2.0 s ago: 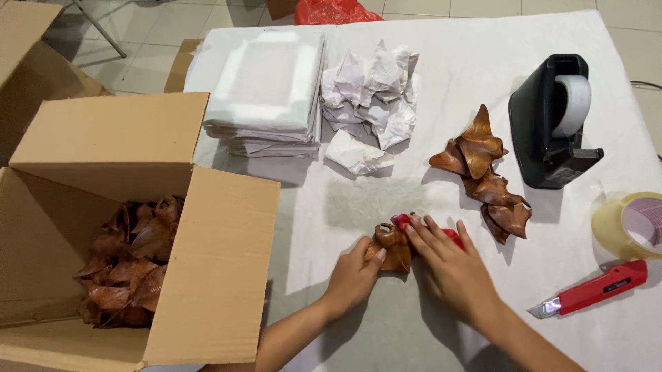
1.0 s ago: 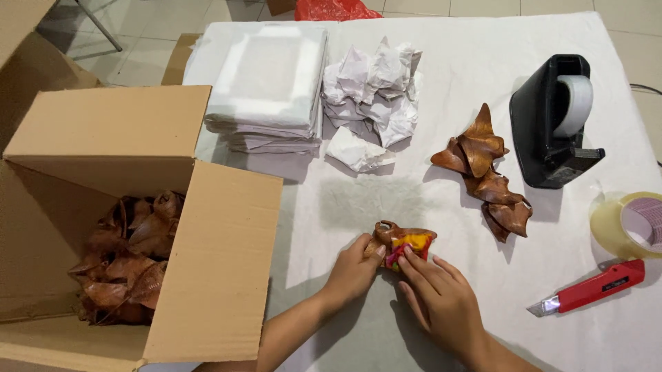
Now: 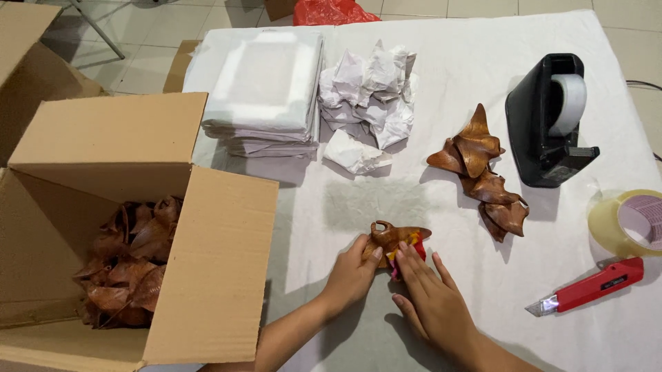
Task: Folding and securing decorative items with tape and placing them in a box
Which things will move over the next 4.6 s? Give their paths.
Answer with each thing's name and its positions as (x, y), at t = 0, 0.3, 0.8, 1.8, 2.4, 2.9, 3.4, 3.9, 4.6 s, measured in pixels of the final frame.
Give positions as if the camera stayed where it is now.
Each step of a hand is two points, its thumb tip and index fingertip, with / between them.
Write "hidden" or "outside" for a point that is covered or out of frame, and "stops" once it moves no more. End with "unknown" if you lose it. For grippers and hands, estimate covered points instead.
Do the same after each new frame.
small red and yellow cloth: (409, 251) (420, 224) (418, 231) (407, 218) (412, 232) (412, 244) (412, 236) (408, 220) (414, 220)
left hand: (379, 248)/(374, 258) (378, 250)/(375, 255) (377, 248)/(372, 257) (375, 246)/(377, 243) (376, 240)/(373, 245) (377, 245)/(371, 254) (380, 241)/(380, 245) (376, 242)/(375, 237) (380, 243)/(374, 247)
right hand: (395, 295)/(398, 254) (391, 276)/(401, 229) (399, 291)/(401, 242) (387, 272)/(392, 225) (393, 290)/(394, 242) (404, 305)/(399, 255) (407, 305)/(397, 250) (376, 264)/(388, 217) (376, 277)/(394, 224)

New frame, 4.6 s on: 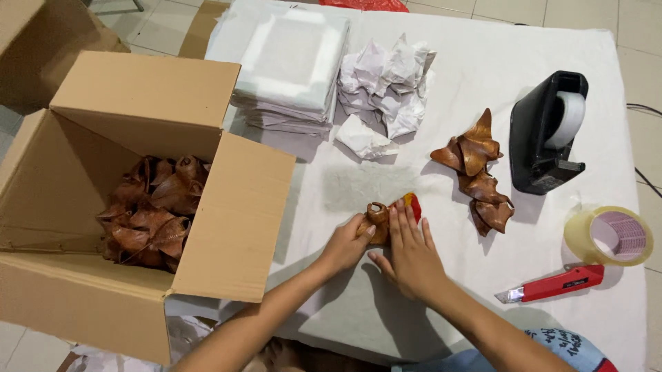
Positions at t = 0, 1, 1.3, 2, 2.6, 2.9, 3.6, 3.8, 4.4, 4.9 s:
brown wooden manta ray carving: (380, 223) (385, 218) (380, 221) (381, 218) (385, 216) (381, 221) (380, 215) (390, 219) (391, 251) (384, 232)
small red and yellow cloth: (411, 209) (407, 227) (409, 219) (407, 222) (404, 233) (414, 209) (398, 222) (385, 203) (387, 230) (398, 212)
left hand: (377, 225)/(371, 229) (374, 225)/(369, 223) (372, 227)/(371, 220) (373, 225)/(374, 221) (372, 224)/(370, 223) (372, 224)/(373, 218) (370, 225)/(369, 223) (368, 224)/(372, 219) (383, 245)/(379, 234) (383, 244)/(374, 228)
right hand: (369, 255)/(392, 210) (367, 282)/(387, 229) (371, 273)/(389, 222) (371, 271)/(388, 221) (368, 274)/(388, 228) (374, 255)/(395, 211) (367, 269)/(379, 223) (364, 254)/(369, 211) (379, 243)/(372, 226) (395, 215)/(398, 203)

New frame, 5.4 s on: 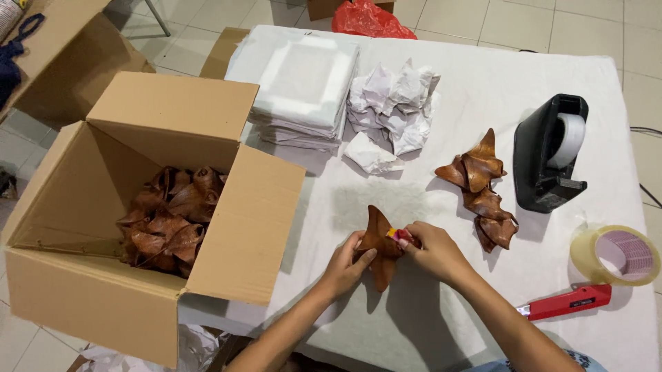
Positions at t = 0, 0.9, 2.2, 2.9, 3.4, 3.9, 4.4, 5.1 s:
brown wooden manta ray carving: (381, 246) (383, 243) (382, 250) (386, 269) (398, 265) (393, 267) (395, 269) (397, 260)
small red and yellow cloth: (400, 237) (418, 215) (373, 233) (389, 245) (399, 238) (412, 258) (401, 254) (424, 254)
left hand: (376, 249)/(376, 238) (377, 245)/(375, 234) (385, 250)/(376, 226) (387, 263)/(379, 225) (395, 265)/(390, 266) (394, 265)/(387, 263) (393, 264)/(384, 266) (393, 259)/(381, 264)
right hand: (400, 240)/(404, 245) (420, 221)/(420, 213) (377, 258)/(370, 236) (392, 247)/(391, 238) (404, 226)/(409, 240) (411, 254)/(410, 258) (401, 254)/(397, 250) (430, 247)/(433, 249)

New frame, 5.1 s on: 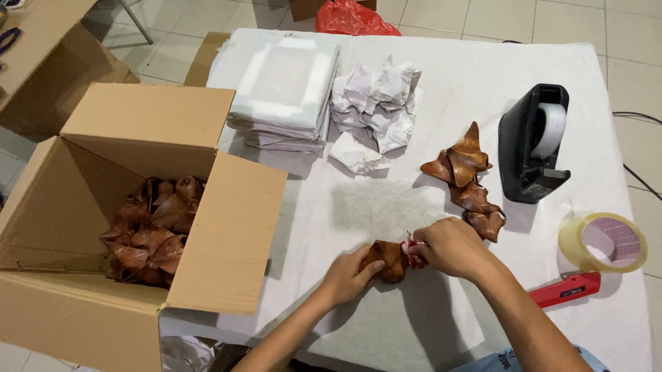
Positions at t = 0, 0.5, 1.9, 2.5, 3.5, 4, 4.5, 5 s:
brown wooden manta ray carving: (388, 260) (391, 275) (367, 234) (363, 233) (380, 263) (392, 273) (390, 263) (383, 259)
small red and yellow cloth: (414, 253) (385, 259) (398, 244) (379, 237) (367, 254) (384, 235) (375, 227) hidden
left hand: (384, 260)/(373, 265) (375, 268)/(371, 267) (372, 247)/(371, 238) (371, 246)/(369, 237) (364, 265)/(367, 266) (378, 263)/(385, 263) (384, 263)/(386, 250) (376, 259)/(370, 242)
right hand: (419, 246)/(423, 248) (388, 256)/(382, 252) (400, 240)/(408, 250) (392, 243)/(382, 236) (378, 255)/(367, 258) (400, 239)/(385, 230) (391, 217)/(374, 229) (382, 240)/(398, 252)

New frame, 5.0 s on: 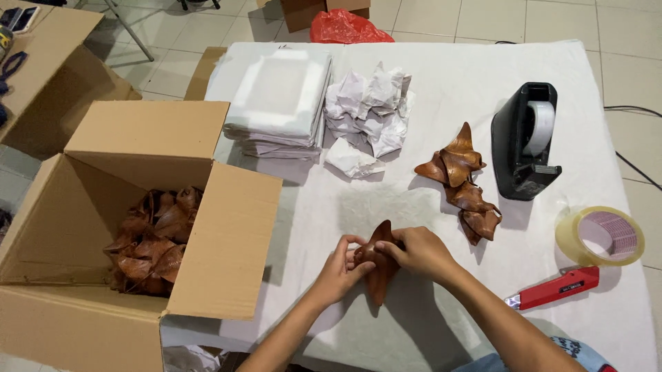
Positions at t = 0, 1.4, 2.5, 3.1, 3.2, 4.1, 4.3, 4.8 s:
brown wooden manta ray carving: (380, 262) (376, 263) (383, 243) (383, 254) (380, 257) (391, 263) stops
small red and yellow cloth: hidden (372, 242) (400, 214) (374, 223) (373, 231) (397, 238) (382, 242) (400, 237)
left hand: (372, 263)/(366, 246) (375, 252)/(369, 250) (376, 254)/(371, 245) (371, 254)/(377, 253) (370, 256)/(376, 250) (371, 259)/(378, 252) (373, 261)/(380, 252) (373, 250)/(372, 251)
right hand: (378, 244)/(394, 256) (390, 251)/(376, 243) (404, 219)/(406, 216) (383, 231)/(376, 223) (378, 241)/(375, 232) (385, 251)/(390, 244) (378, 248)/(384, 258) (384, 243)/(395, 250)

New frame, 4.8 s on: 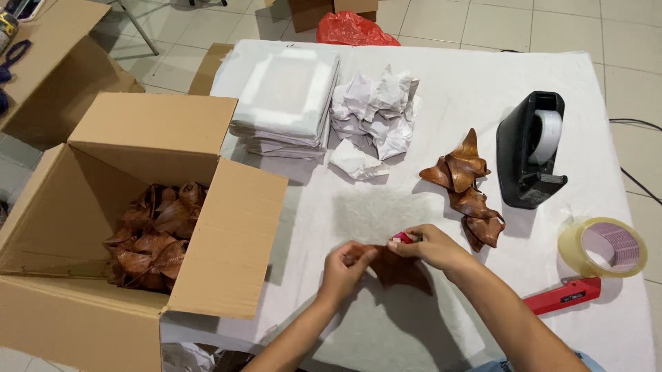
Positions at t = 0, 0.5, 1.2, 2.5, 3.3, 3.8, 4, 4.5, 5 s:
brown wooden manta ray carving: (393, 267) (375, 254) (372, 271) (374, 241) (350, 244) (355, 245) (356, 258) (355, 263) (363, 262)
small red and yellow cloth: (402, 240) (395, 236) (361, 229) (381, 230) (353, 256) (358, 258) (360, 259) (365, 261) (375, 222)
left hand: (375, 252)/(374, 253) (384, 254)/(377, 244) (374, 263)/(376, 255) (364, 242)/(363, 225) (327, 227)/(375, 223) (333, 230)/(382, 238) (338, 232)/(370, 219) (333, 233)/(377, 217) (339, 233)/(382, 225)
right hand: (386, 245)/(397, 253) (377, 232)/(381, 239) (364, 255)/(348, 227) (381, 238)/(380, 227) (348, 295)/(345, 251) (343, 298)/(345, 248) (345, 285)/(359, 234) (354, 270)/(368, 222) (364, 255)/(386, 213)

